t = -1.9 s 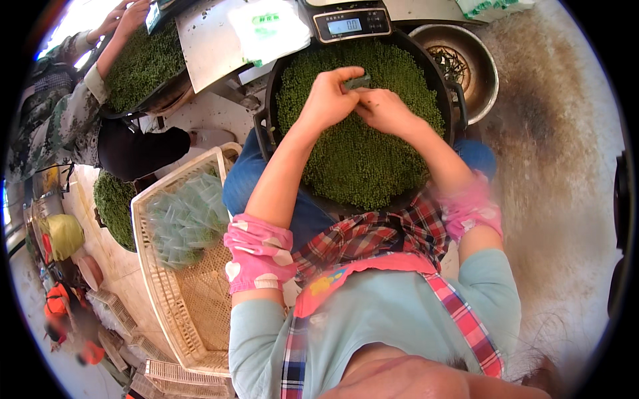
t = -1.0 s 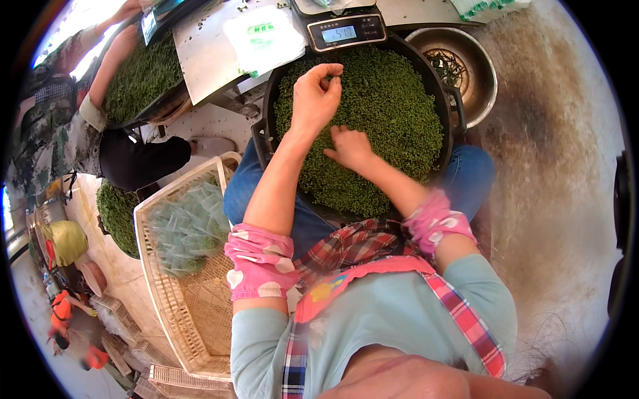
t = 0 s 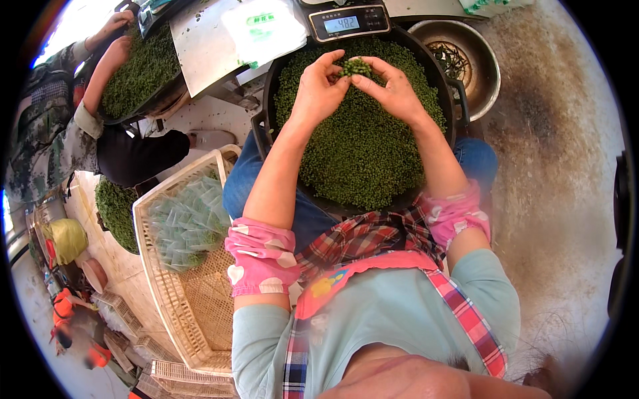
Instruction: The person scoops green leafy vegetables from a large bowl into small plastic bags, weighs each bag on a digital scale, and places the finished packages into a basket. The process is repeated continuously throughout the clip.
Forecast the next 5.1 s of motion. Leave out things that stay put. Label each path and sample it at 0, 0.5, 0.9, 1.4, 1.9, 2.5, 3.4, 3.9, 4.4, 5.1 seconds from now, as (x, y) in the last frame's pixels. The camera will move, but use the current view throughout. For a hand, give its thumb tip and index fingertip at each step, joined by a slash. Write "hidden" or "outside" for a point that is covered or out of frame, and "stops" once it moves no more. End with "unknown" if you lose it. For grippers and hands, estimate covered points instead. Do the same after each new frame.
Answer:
small clear plastic bag of green peppercorns: outside outside outside outside (340, 0) stops
small clump of green peppercorn sprigs: (356, 69) (375, 21) hidden hidden hidden hidden hidden hidden hidden hidden
left hand: (349, 76)/(342, 56) (348, 79)/(339, 58) (351, 84)/(348, 68) (348, 85)/(344, 62) (352, 74)/(343, 56) (347, 75)/(343, 71) (347, 76)/(344, 73) (350, 93)/(349, 87) (341, 88)/(342, 81) (347, 92)/(346, 82)
right hand: (355, 80)/(352, 67) (364, 24)/(368, 14) outside outside (355, 85)/(347, 59) (355, 81)/(356, 73) (354, 75)/(349, 68) (359, 87)/(358, 85) (373, 10)/outside (355, 90)/(356, 79)

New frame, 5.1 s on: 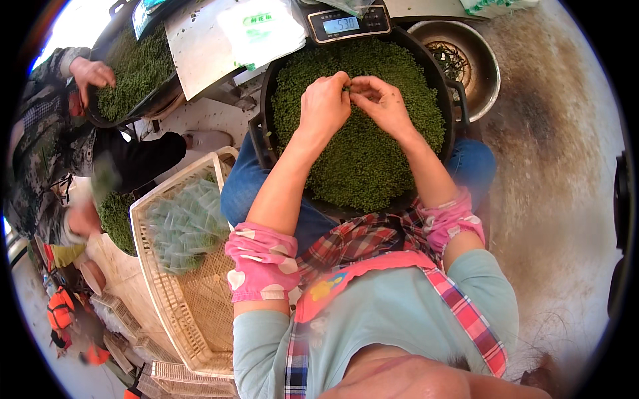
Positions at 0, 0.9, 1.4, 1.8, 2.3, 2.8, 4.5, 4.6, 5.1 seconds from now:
small clear plastic bag of green peppercorns: (344, 5) (341, 51) (351, 86) (322, 96) (211, 183) (217, 231) hidden hidden hidden
left hand: (346, 93)/(344, 84) (347, 71)/(327, 56) (362, 104)/(355, 82) (337, 101)/(323, 74) (227, 163)/(213, 147) (224, 230)/(205, 224) (311, 81)/(315, 81) (310, 76)/(310, 80) (318, 78)/(325, 56)
right hand: (354, 92)/(354, 81) (362, 61)/(353, 41) (365, 106)/(350, 91) (340, 107)/(325, 101) (231, 164)/(214, 163) (228, 167)/(216, 158) (379, 71)/(381, 68) (369, 76)/(378, 69) (328, 153)/(329, 126)

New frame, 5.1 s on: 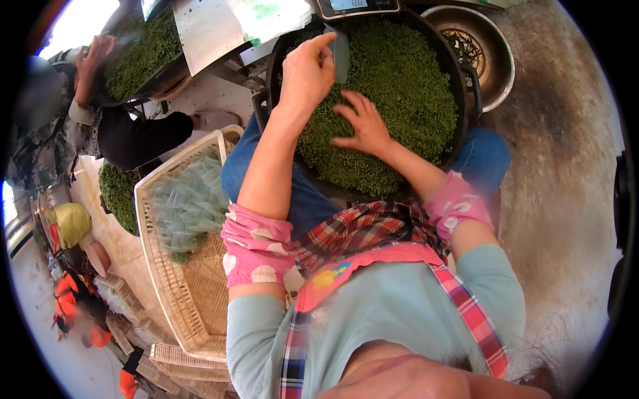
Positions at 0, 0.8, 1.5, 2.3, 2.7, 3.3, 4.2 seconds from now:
small clear plastic bag: (337, 56) (345, 54) (350, 58) (362, 66) (362, 75) (361, 57) outside
handful of green peppercorn sprigs: hidden (390, 68) (363, 64) (366, 67) hidden hidden hidden
left hand: (325, 56)/(333, 35) (351, 79)/(358, 63) (347, 72)/(348, 47) (350, 74)/(356, 52) (352, 81)/(361, 61) (349, 65)/(359, 45) (334, 70)/(342, 59)
right hand: (336, 135)/(338, 108) (419, 22)/(387, 30) (360, 78)/(366, 62) (359, 71)/(363, 58) (360, 102)/(352, 89) (360, 83)/(352, 74) (346, 109)/(352, 99)

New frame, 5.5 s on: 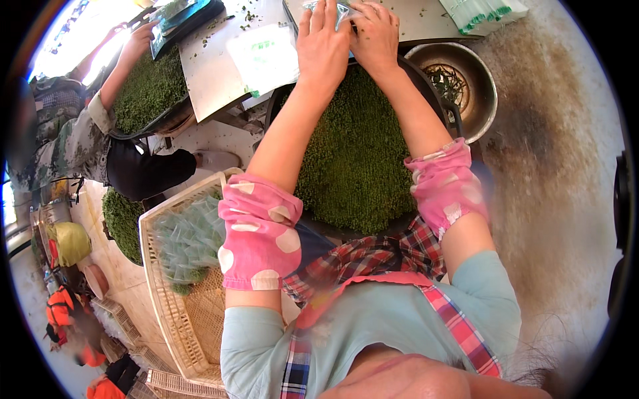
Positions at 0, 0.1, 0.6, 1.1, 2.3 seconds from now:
left hand: (343, 34)/(344, 13) (343, 31)/(344, 16) (340, 36)/(338, 31) (332, 33)/(343, 19) (329, 108)/(323, 85)
right hand: (347, 26)/(350, 16) (346, 29)/(349, 17) (361, 44)/(364, 38) (352, 38)/(358, 35) (363, 113)/(364, 112)

